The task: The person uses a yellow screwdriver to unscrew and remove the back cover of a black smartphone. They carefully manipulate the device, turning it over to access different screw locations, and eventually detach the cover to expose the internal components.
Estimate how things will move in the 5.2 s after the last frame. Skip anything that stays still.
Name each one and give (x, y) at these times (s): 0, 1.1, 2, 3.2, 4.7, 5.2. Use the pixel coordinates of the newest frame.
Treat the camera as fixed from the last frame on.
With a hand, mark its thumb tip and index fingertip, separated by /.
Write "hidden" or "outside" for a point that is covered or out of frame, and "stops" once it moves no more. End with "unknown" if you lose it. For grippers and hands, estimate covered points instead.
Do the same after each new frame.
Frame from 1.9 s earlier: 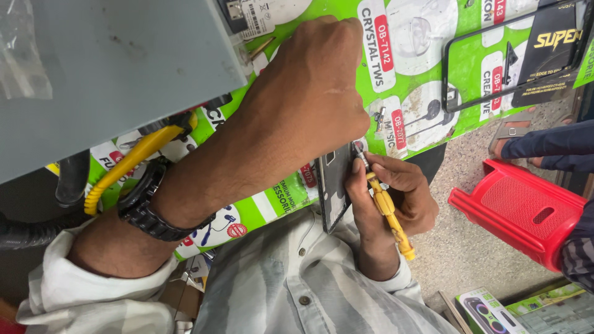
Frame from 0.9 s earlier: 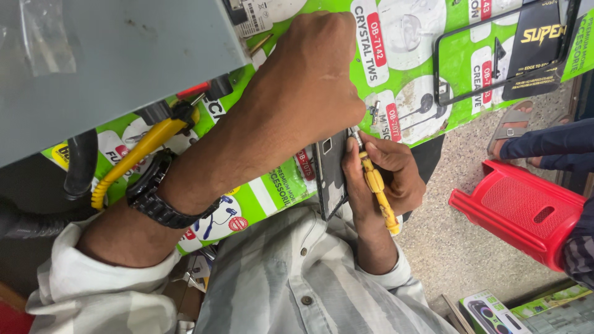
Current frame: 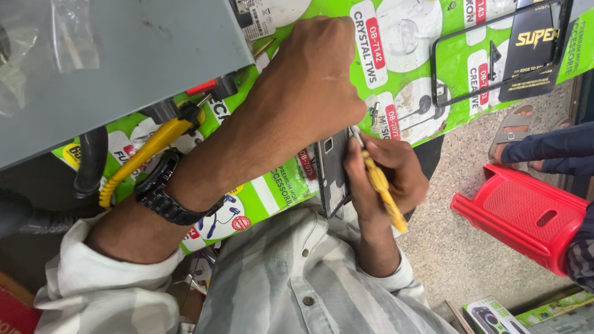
left hand: (343, 77)/(339, 58) (346, 82)/(342, 66) (350, 81)/(343, 62) (341, 85)/(339, 60) (343, 85)/(338, 58) (349, 90)/(338, 58)
right hand: (357, 140)/(371, 147) (363, 138)/(384, 148) (358, 136)/(374, 139) (356, 132)/(372, 138) stops

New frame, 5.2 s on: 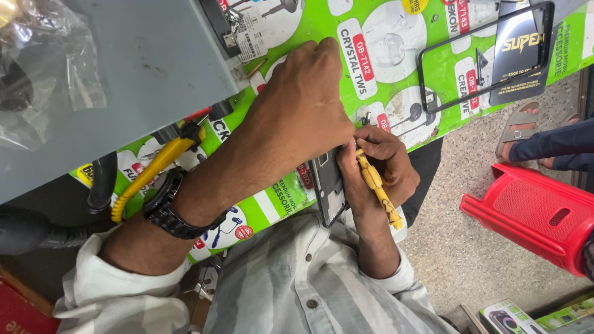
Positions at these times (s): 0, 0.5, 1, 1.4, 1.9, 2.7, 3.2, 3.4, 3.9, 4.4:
black smartphone: (327, 162) (326, 163) (327, 162) (354, 147) (510, 200) (553, 258) (536, 251) (533, 251) (531, 240) (518, 228)
yellow screwdriver: (372, 177) (372, 176) (378, 198) (447, 207) outside outside outside (592, 233) outside outside
left hand: (337, 104)/(324, 74) (334, 101)/(325, 80) (327, 97)/(328, 76) (367, 86)/(374, 41) (454, 160)/(472, 94) (549, 275)/outside (525, 253)/outside (522, 256)/outside (514, 217)/(541, 160) (518, 214)/(557, 174)
right hand: (348, 140)/(363, 143) (347, 139)/(365, 141) (353, 159)/(367, 165) (444, 182)/(430, 164) (569, 168)/outside (582, 212)/outside (533, 188)/(585, 207) (513, 193)/(573, 198) outside (574, 195)/(585, 195)

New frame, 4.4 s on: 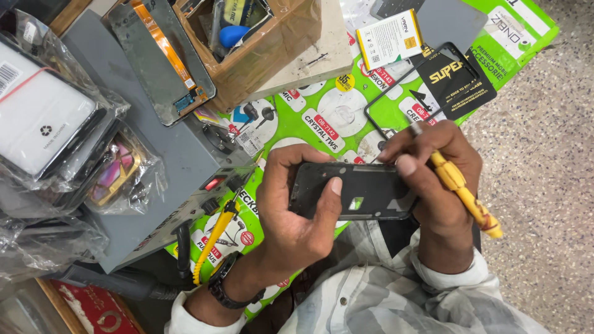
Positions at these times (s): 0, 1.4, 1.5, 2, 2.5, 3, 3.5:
black smartphone: (357, 191) (345, 191) (345, 192) (342, 192) (309, 154) (314, 164) (311, 157)
yellow screwdriver: (449, 174) (427, 165) (430, 167) (426, 172) (392, 156) (383, 198) (375, 202)
left hand: (334, 183)/(318, 159) (331, 185)/(317, 163) (328, 183)/(314, 159) (326, 178)/(311, 146) (308, 139)/(281, 105) (313, 150)/(303, 123) (311, 146)/(303, 120)
right hand: (405, 164)/(421, 161) (383, 151)/(396, 160) (389, 150)/(399, 158) (370, 166)/(401, 162) (369, 135)/(373, 136) (366, 184)/(373, 174) (359, 182)/(362, 180)

